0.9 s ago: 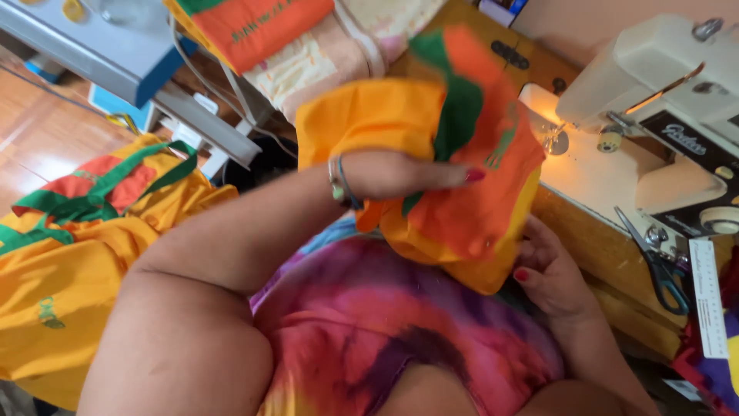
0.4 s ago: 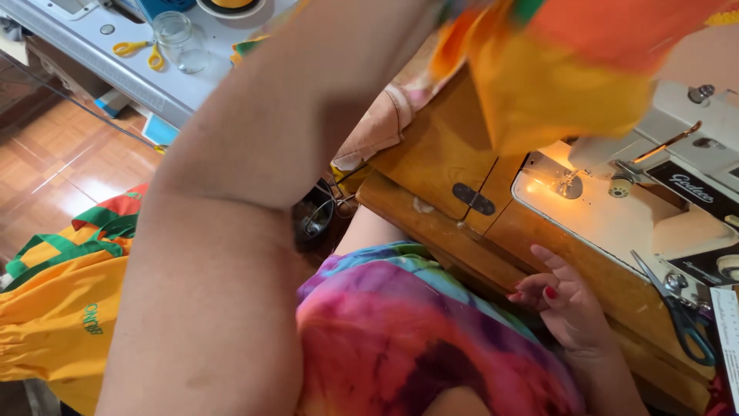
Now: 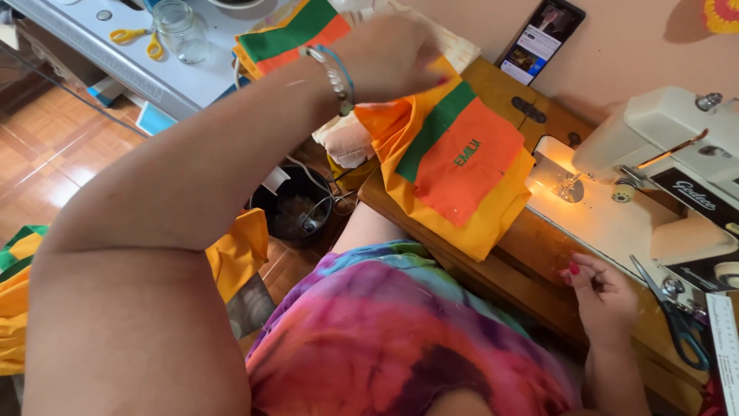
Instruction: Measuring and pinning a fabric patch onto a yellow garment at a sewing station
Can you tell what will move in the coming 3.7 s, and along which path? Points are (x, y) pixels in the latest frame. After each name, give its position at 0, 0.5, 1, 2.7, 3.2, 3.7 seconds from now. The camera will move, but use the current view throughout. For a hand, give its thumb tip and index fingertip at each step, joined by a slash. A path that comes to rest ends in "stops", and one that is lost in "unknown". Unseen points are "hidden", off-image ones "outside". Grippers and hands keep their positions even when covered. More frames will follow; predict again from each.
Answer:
yellow garment with orange and green EMILIA patch: (453, 156) (451, 132) stops
left hand: (453, 71)/(409, 78) (549, 223)/(609, 219) (499, 281)/(570, 254) unknown
right hand: (573, 265)/(575, 256) (575, 263)/(577, 254) (573, 266)/(574, 259) (570, 274)/(569, 267) (621, 370)/(548, 342) outside

